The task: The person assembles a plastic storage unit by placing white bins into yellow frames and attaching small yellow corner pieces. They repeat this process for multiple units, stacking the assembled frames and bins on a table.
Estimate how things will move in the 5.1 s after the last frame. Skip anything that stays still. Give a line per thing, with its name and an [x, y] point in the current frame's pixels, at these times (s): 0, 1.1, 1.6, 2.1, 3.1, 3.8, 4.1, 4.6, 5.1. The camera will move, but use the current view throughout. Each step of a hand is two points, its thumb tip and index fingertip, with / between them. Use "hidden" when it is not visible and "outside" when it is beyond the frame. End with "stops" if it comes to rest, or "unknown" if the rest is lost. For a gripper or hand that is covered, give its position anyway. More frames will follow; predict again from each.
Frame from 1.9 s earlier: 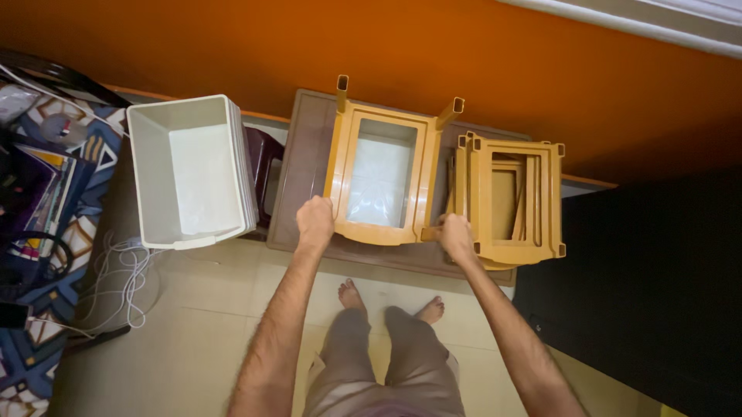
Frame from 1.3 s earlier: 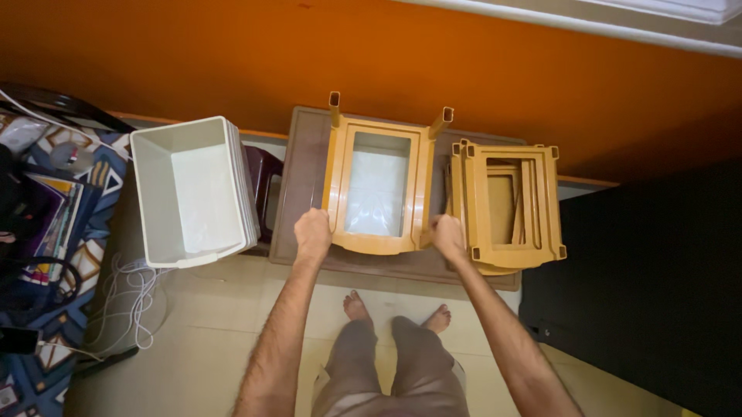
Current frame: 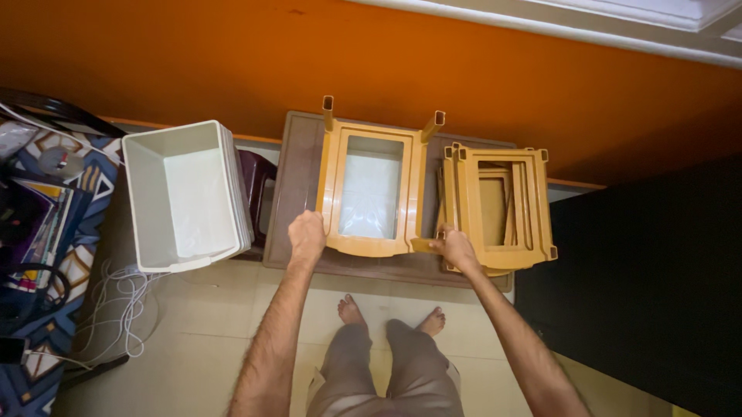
white plastic bin: [182, 197] [182, 197] [182, 197] [182, 197] [182, 197] [182, 197] [182, 197] [182, 197] [198, 189]
yellow corner post: [313, 232] [316, 227] [329, 211] [330, 213] [322, 220] stops
yellow corner post: [427, 244] [422, 235] [425, 223] [421, 221] [432, 230] stops
left hand: [314, 223]/[318, 225] [337, 232]/[321, 226] [351, 211]/[333, 214] [349, 208]/[334, 219] [331, 103]/[330, 98] [339, 115]/[336, 97] [309, 182]/[293, 171] [182, 255]/[167, 254] [165, 245]/[159, 239]
right hand: [431, 244]/[440, 234] [415, 234]/[426, 238] [406, 223]/[422, 217] [406, 219]/[421, 218] [450, 123]/[449, 115] [441, 122]/[442, 112] [419, 143]/[423, 126] [274, 207]/[283, 194] [245, 234]/[254, 226]

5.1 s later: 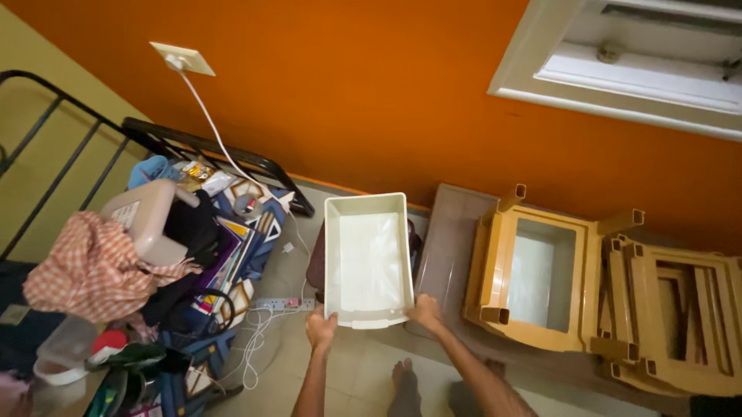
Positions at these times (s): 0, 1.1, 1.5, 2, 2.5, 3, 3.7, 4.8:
white plastic bin: [368, 259] [415, 235] [596, 250] [573, 275] [556, 273] [553, 279] [557, 275] [570, 280]
left hand: [337, 308]/[329, 301] [365, 312]/[359, 307] [522, 309]/[515, 305] [515, 312]/[509, 312] [507, 316]/[492, 309] [505, 311]/[478, 313] [509, 304]/[491, 302] [530, 331]/[502, 313]
right hand: [404, 310]/[409, 303] [473, 314]/[474, 306] [647, 345]/[644, 335] [631, 342]/[629, 336] [602, 342]/[608, 334] [590, 344]/[597, 343] [587, 339]/[603, 330] [592, 375]/[592, 339]

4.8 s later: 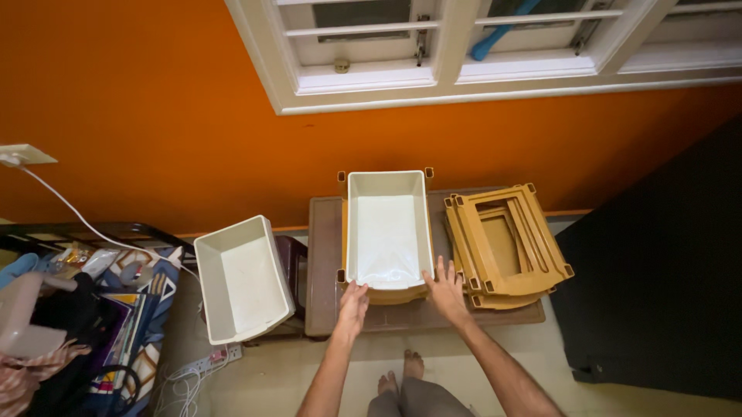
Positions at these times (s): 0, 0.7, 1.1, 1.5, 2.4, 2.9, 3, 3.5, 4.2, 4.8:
yellow plastic frame: [508, 241] [508, 241] [508, 241] [508, 241] [508, 248] [512, 232] [514, 227] [462, 200] [429, 180] [418, 167]
left hand: [367, 281]/[356, 277] [420, 317]/[421, 312] [456, 320]/[458, 319] [492, 307]/[494, 304] [504, 286]/[487, 284] [501, 286]/[483, 284] [499, 284]/[479, 275] [442, 260]/[419, 250] [385, 214]/[384, 194] [355, 179]/[355, 164]
right hand: [431, 297]/[422, 269] [472, 338]/[484, 320] [516, 336]/[530, 324] [573, 304]/[585, 296] [556, 275]/[565, 269] [574, 269]/[579, 258] [575, 266]/[580, 254] [533, 241]/[536, 236] [497, 220]/[494, 227] [483, 185]/[483, 200]

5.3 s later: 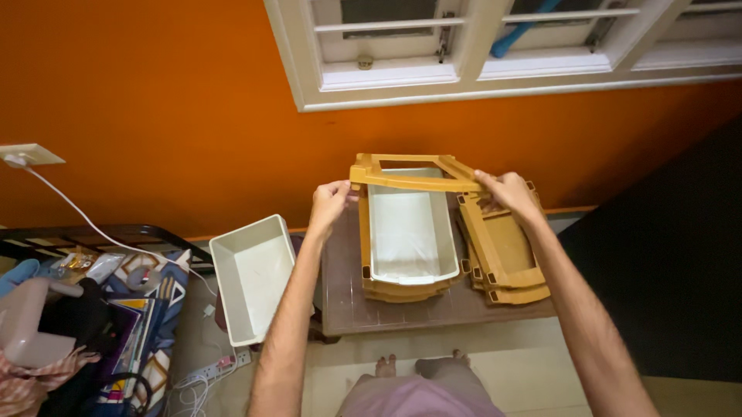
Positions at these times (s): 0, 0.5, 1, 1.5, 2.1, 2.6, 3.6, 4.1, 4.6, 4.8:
yellow plastic drawer unit: [407, 257] [407, 257] [407, 257] [407, 257] [407, 257] [407, 257] [407, 257] [400, 243] [411, 256] [404, 250]
white plastic bin: [410, 228] [410, 228] [410, 228] [410, 228] [410, 228] [410, 228] [410, 228] [409, 220] [425, 233] [420, 227]
yellow plastic frame: [415, 171] [411, 188] [409, 212] [409, 223] [409, 222] [409, 222] [414, 225] [409, 221] [423, 234] [420, 228]
left hand: [347, 181]/[355, 183] [346, 207]/[355, 215] [358, 254]/[356, 263] [364, 274]/[360, 277] [366, 276]/[363, 274] [367, 278]/[362, 280] [355, 259]/[353, 281] [347, 247]/[346, 266] [386, 220]/[369, 214] [446, 279]/[423, 248]
right hand: [478, 173]/[485, 195] [477, 194]/[482, 210] [461, 255]/[469, 258] [455, 271]/[460, 271] [456, 272]/[461, 271] [454, 273]/[462, 273] [473, 248]/[468, 266] [461, 249]/[453, 274] [419, 296]/[417, 296] [480, 230]/[484, 230]

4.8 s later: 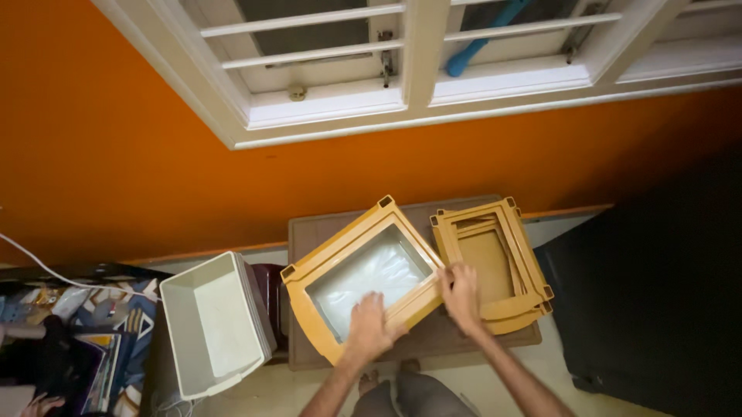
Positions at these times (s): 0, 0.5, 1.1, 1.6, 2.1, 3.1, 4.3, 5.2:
yellow plastic drawer unit: [368, 284] [368, 283] [350, 261] [342, 282] [340, 274] [335, 279] [349, 272] [342, 273]
white plastic bin: [369, 281] [369, 282] [351, 260] [342, 281] [338, 273] [333, 279] [344, 270] [339, 270]
yellow plastic frame: [368, 283] [368, 282] [350, 260] [342, 283] [336, 273] [331, 279] [344, 271] [337, 271]
left hand: [404, 330]/[380, 294] [389, 347]/[379, 310] [322, 308]/[331, 283] [385, 348]/[362, 311] [392, 336]/[380, 323] [393, 327]/[370, 316] [299, 263]/[272, 245] [356, 345]/[357, 341]
right hand: [441, 272]/[447, 270] [444, 257]/[448, 265] [418, 278]/[424, 301] [404, 288]/[415, 299] [408, 239]/[419, 246] [411, 253]/[422, 249] [370, 315]/[399, 301] [386, 223]/[399, 202]

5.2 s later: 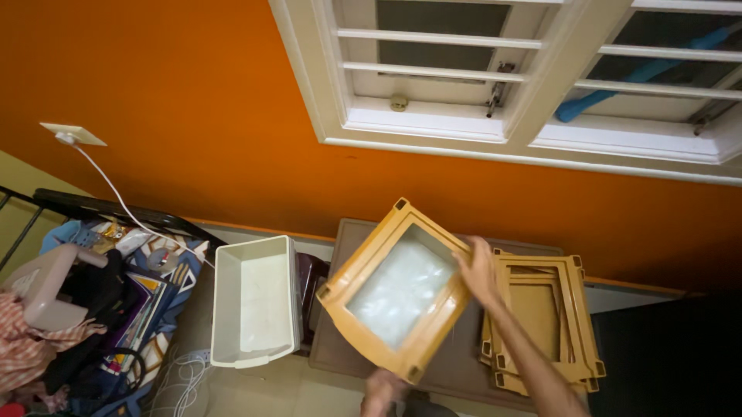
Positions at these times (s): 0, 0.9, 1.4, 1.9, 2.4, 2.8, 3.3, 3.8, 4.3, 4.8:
yellow plastic drawer unit: [400, 290] [410, 281] [411, 287] outside stops
white plastic bin: [401, 286] [411, 280] [411, 288] [430, 284] [430, 284] [430, 284] hidden hidden hidden hidden
yellow plastic frame: [400, 287] [411, 279] [412, 283] outside stops
left hand: [392, 366]/[393, 362] [373, 326]/[348, 301] [353, 355]/[355, 321] [361, 358]/[357, 319] [403, 340]/[400, 302] [572, 393]/[580, 340] outside outside outside outside
right hand: [454, 252]/[471, 236] [441, 331]/[473, 297] [450, 364]/[457, 337] [445, 390]/[457, 348] outside outside unknown

